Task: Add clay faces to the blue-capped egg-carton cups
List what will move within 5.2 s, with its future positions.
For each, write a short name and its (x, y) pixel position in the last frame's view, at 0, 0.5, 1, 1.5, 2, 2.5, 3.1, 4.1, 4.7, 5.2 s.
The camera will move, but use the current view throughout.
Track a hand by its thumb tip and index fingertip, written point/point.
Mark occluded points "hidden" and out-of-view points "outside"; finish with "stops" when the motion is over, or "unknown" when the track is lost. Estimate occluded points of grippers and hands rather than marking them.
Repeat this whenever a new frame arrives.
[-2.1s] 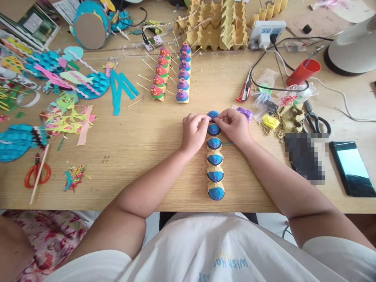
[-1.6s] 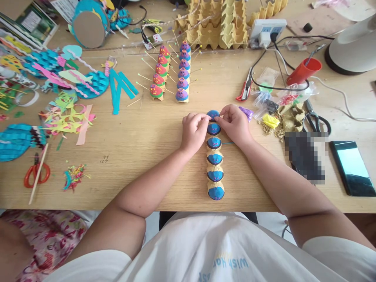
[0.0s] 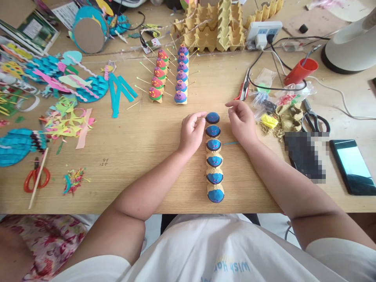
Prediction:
egg-carton strip with blue clay caps: (214, 157) (214, 157) (214, 157) (214, 156) (214, 148) (213, 139) (213, 138) (212, 127) stops
left hand: (203, 117)/(206, 114) (201, 118)/(205, 115) (207, 115)/(208, 118) (209, 119)/(212, 135) (206, 116)/(214, 126) (206, 116)/(212, 122) (199, 112)/(210, 121) (199, 112)/(204, 114) stops
right hand: (227, 109)/(225, 108) (234, 104)/(233, 109) (230, 102)/(230, 104) (235, 104)/(229, 102) (228, 108)/(229, 113) (225, 106)/(229, 109) (220, 112)/(224, 123) (228, 108)/(232, 122) (226, 107)/(237, 115) (246, 124)/(254, 129)

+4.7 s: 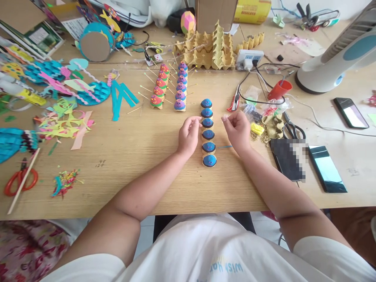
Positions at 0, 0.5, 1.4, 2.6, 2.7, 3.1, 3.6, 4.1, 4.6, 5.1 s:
small clear bag of pink clay: (271, 110) (271, 110) (271, 110) (282, 98) (268, 103) (230, 121) (230, 117) (219, 124) (213, 121) (215, 119)
left hand: (198, 117)/(201, 119) (197, 116)/(201, 119) (198, 116)/(202, 119) (199, 117)/(202, 120) (200, 117)/(202, 120) (202, 119)/(203, 119) (203, 118)/(202, 123) (216, 130)/(212, 129) (208, 123)/(206, 127) (209, 126)/(207, 128)
right hand: (221, 114)/(230, 122) (237, 129)/(244, 134) (265, 136)/(269, 138) (285, 98)/(287, 91) (271, 99)/(278, 89) (234, 112)/(236, 106) (231, 110)/(232, 106) (223, 119)/(221, 115) (208, 132)/(211, 118) (208, 131)/(212, 128)

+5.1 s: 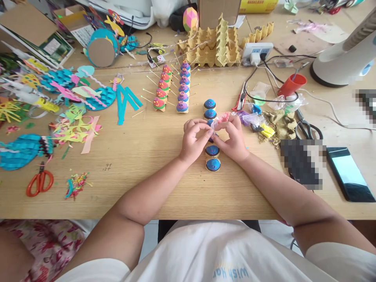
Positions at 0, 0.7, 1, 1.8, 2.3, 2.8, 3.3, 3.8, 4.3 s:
right hand: (211, 134)/(215, 130) (215, 132)/(216, 132) (211, 137)/(217, 136) (215, 134)/(210, 133) (216, 135)/(210, 133) (213, 136)/(210, 136) (215, 135)/(215, 139) (214, 136)/(216, 137) (218, 133)/(215, 133)

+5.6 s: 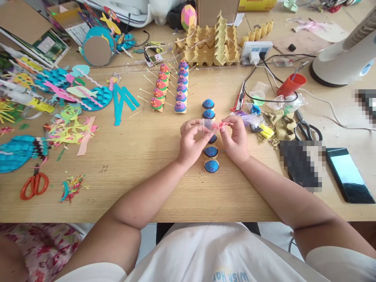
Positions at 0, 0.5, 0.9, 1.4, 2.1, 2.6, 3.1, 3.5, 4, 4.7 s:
left hand: (213, 132)/(208, 132) (211, 131)/(208, 131) (212, 132)/(208, 130) (210, 129)/(207, 131) (208, 128)/(205, 130) (200, 129)/(207, 127) (210, 132)/(214, 129) stops
right hand: (220, 126)/(221, 125) (216, 129)/(220, 131) (215, 129)/(215, 130) (214, 131)/(215, 128) (217, 128)/(214, 128) (224, 125)/(222, 130) (223, 127)/(221, 133) (223, 127)/(221, 133) (217, 130)/(220, 132) (212, 132)/(216, 135)

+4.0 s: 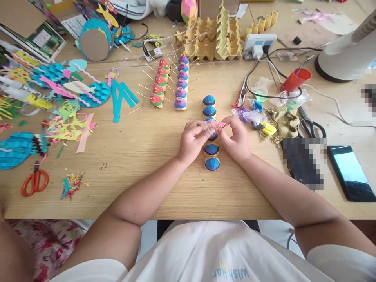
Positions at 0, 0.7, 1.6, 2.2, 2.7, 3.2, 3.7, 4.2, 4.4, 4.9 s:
right hand: (218, 127)/(221, 130) (213, 129)/(217, 132) (216, 128)/(218, 131) (225, 123)/(219, 132) (224, 123)/(221, 129) (220, 126)/(221, 137) (217, 129)/(221, 131) (216, 129)/(216, 126) (215, 131)/(218, 119) (220, 125)/(224, 121)

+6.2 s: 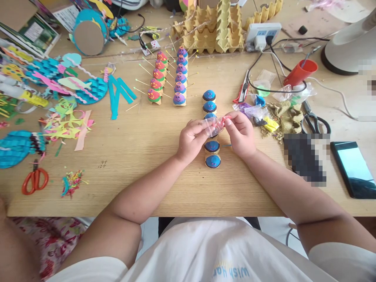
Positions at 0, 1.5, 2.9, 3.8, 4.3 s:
left hand: (213, 127)/(216, 122) (208, 122)/(212, 121) (212, 124)/(211, 120) stops

